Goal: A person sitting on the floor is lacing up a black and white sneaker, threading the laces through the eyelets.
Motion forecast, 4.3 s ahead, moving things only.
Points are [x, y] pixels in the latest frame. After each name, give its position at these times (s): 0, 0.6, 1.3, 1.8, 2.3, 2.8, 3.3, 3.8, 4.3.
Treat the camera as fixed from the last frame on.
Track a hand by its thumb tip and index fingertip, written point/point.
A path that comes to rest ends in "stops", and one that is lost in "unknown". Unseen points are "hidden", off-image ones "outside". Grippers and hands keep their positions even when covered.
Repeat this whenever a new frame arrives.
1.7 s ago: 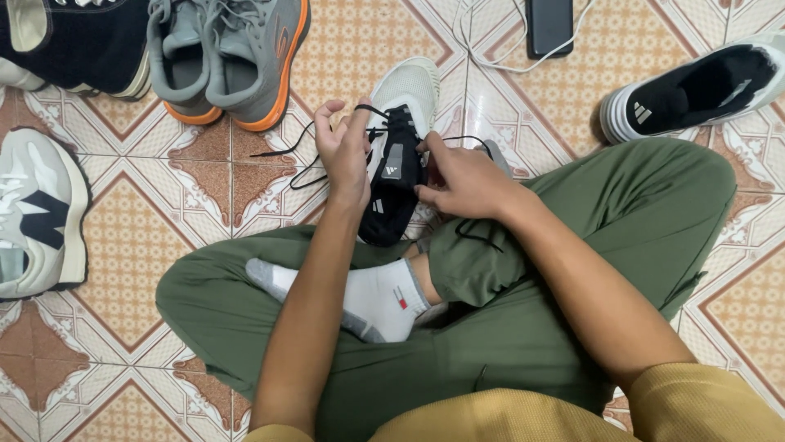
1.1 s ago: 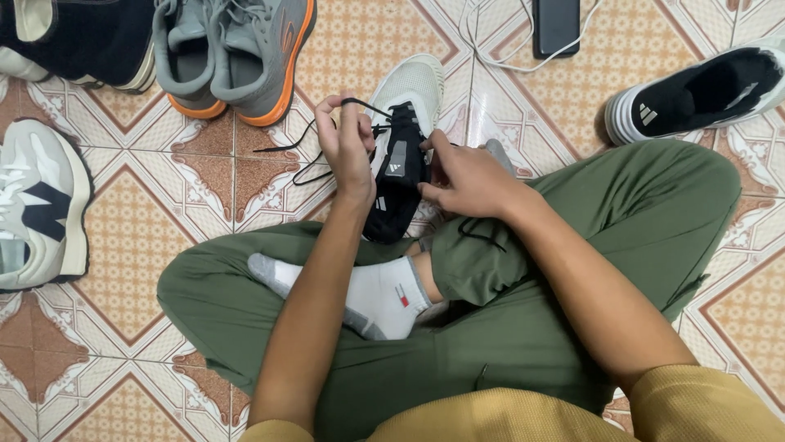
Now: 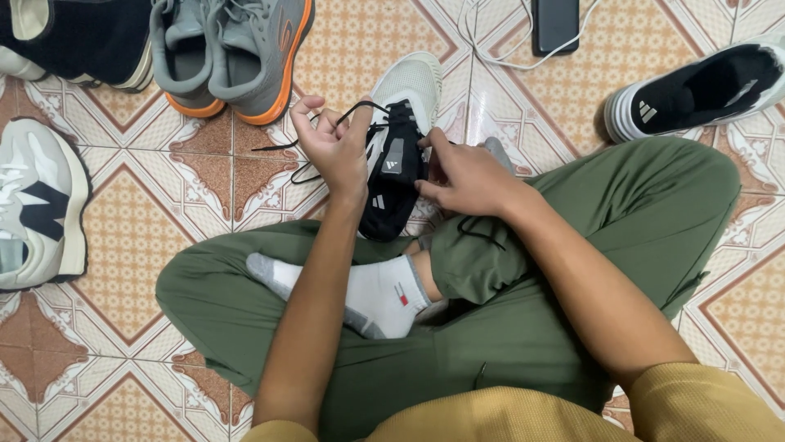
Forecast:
black shoelace: [358, 106] [344, 117] [349, 104] [342, 112] [352, 115] [331, 117] [330, 117] [317, 123] [300, 133]
left hand: [369, 102]/[324, 102] [308, 107]/[307, 105] [345, 101]/[293, 103] [299, 93]/[299, 103] [349, 101]/[285, 92] [271, 99]/[267, 114] [264, 99]/[237, 103] [251, 94]/[189, 86] [193, 132]/[144, 124]

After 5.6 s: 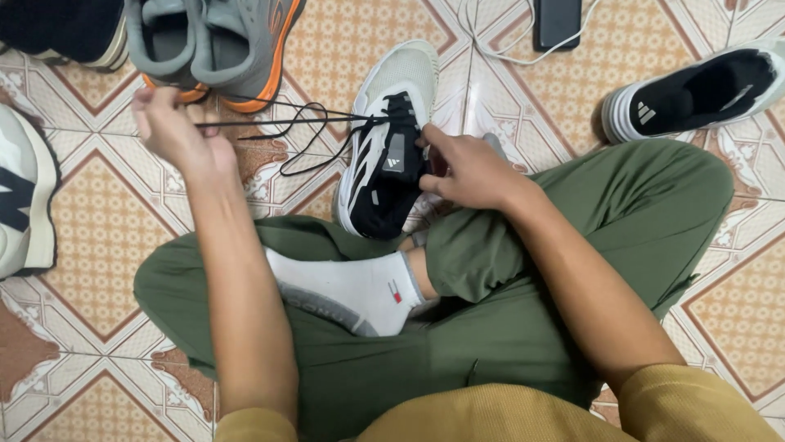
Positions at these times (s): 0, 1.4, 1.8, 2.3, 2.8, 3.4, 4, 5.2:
black shoelace: [294, 120] [366, 117] [387, 111] [363, 100] [360, 117] [308, 126] [434, 225] [429, 246]
left hand: [168, 92]/[146, 91] [377, 121]/[374, 101] [393, 120]/[395, 115] [344, 71]/[345, 78] [381, 112]/[375, 101] [375, 130]/[363, 135] [489, 296]/[473, 298] [364, 141]/[365, 123]
right hand: [430, 185]/[427, 146] [418, 181]/[415, 119] [420, 181]/[411, 121] [420, 181]/[409, 120] [416, 181]/[408, 123] [415, 178]/[404, 133] [422, 122]/[411, 111] [388, 120]/[390, 119]

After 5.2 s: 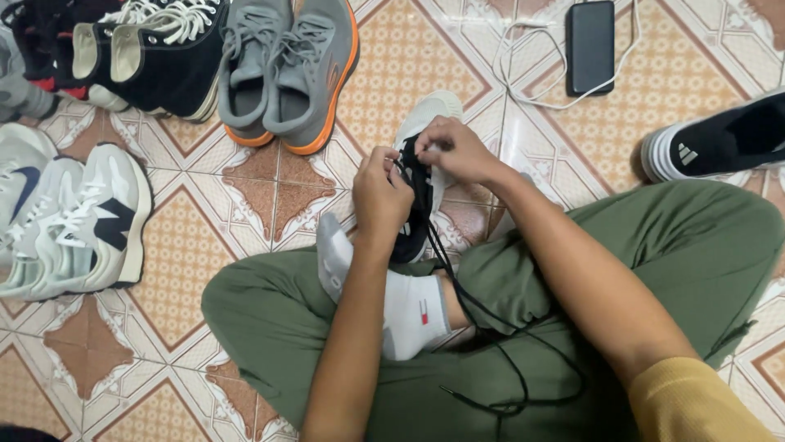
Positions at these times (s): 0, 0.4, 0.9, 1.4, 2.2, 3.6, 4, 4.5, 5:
black shoelace: [451, 276] [452, 278] [449, 286] [448, 290] [445, 289] [494, 203] [511, 204] [506, 217] [575, 213]
right hand: [417, 158]/[419, 157] [410, 168]/[424, 164] [419, 174]/[419, 174] [430, 167]/[432, 175] [442, 179]/[440, 182] [555, 174]/[554, 185] [575, 190]/[583, 201] [558, 211]/[560, 218] outside/[776, 166]

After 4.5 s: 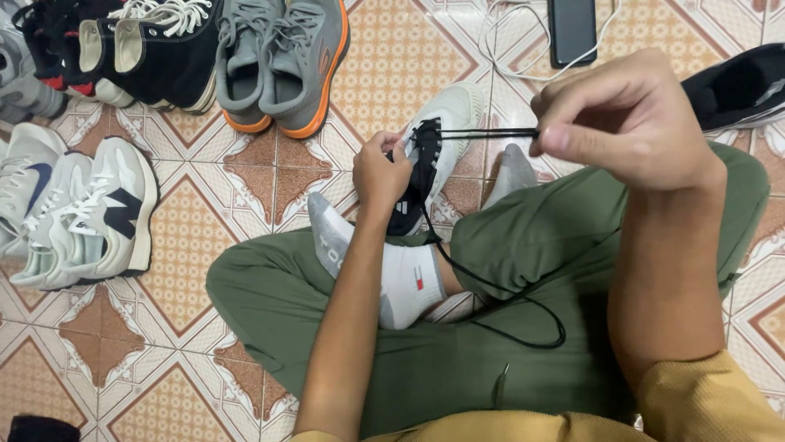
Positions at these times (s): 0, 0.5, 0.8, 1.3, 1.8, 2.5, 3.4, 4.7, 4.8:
black shoelace: [488, 133] [549, 110] [542, 128] [542, 128] [434, 234] [429, 229] [422, 223] [376, 139] [378, 141]
left hand: [398, 150]/[400, 147] [395, 150]/[399, 148] [400, 149]/[401, 149] [405, 151]/[403, 152] [407, 152]/[403, 148] [406, 151]/[400, 142] [406, 155]/[400, 143] [372, 123]/[368, 117] [373, 126]/[360, 119]
right hand: [545, 146]/[548, 154] [779, 60]/[758, 87] [781, 61]/[774, 71] outside/[747, 80] [426, 133]/[433, 139] [417, 145]/[420, 142] [430, 140]/[423, 135] stops

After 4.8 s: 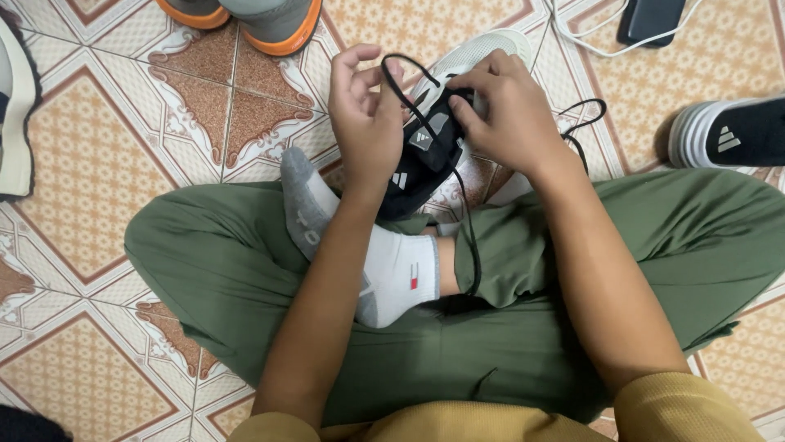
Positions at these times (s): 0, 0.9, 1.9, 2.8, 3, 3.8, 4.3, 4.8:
black and white sneaker: [439, 123] [449, 115] [455, 133] [455, 149] [446, 135] [451, 148] [462, 160] [462, 157]
black shoelace: [405, 98] [434, 98] [444, 117] [461, 132] [448, 127] [456, 152] [457, 168] [445, 229]
left hand: [397, 70]/[378, 53] [438, 105]/[436, 90] [439, 103]/[411, 85] [430, 203]/[416, 160] [388, 268]/[386, 246] [406, 240]/[400, 244] [418, 181]/[409, 158] [420, 175]/[414, 154]
right hand: [460, 104]/[453, 88] [447, 102]/[460, 98] [456, 110]/[455, 114] [454, 129]/[451, 118] [458, 120]/[452, 116] [474, 124]/[461, 131] [476, 141]/[472, 153] [464, 194]/[468, 204]

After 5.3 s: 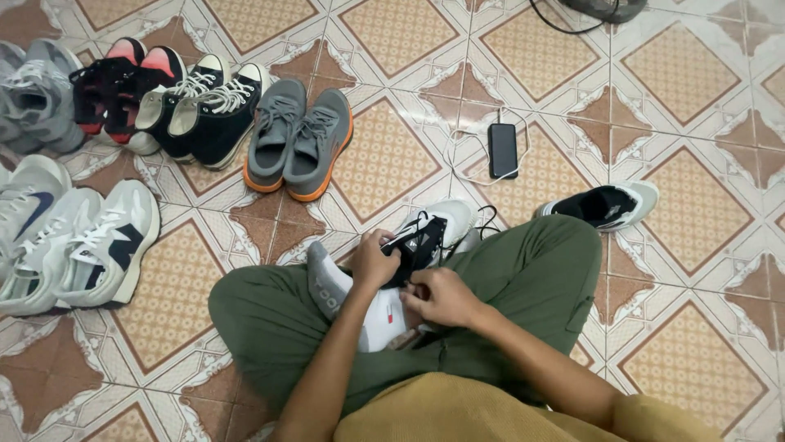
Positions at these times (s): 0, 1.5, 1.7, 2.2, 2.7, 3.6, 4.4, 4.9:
black shoelace: [420, 260] [428, 272] [422, 294] [403, 292] [471, 282] [499, 226] stops
left hand: [396, 253]/[392, 241] [393, 248]/[390, 237] [392, 250]/[390, 238] [388, 244]/[387, 234] [386, 244]/[385, 234] [391, 243]/[382, 231] [430, 225]/[432, 222] [427, 211]/[423, 214]
right hand: [407, 291]/[417, 293] [382, 335]/[394, 336] [381, 395]/[384, 377] [382, 356]/[406, 358] [470, 376]/[496, 389] [719, 214]/[747, 205] [555, 235]/[564, 225] [560, 232]/[568, 219]

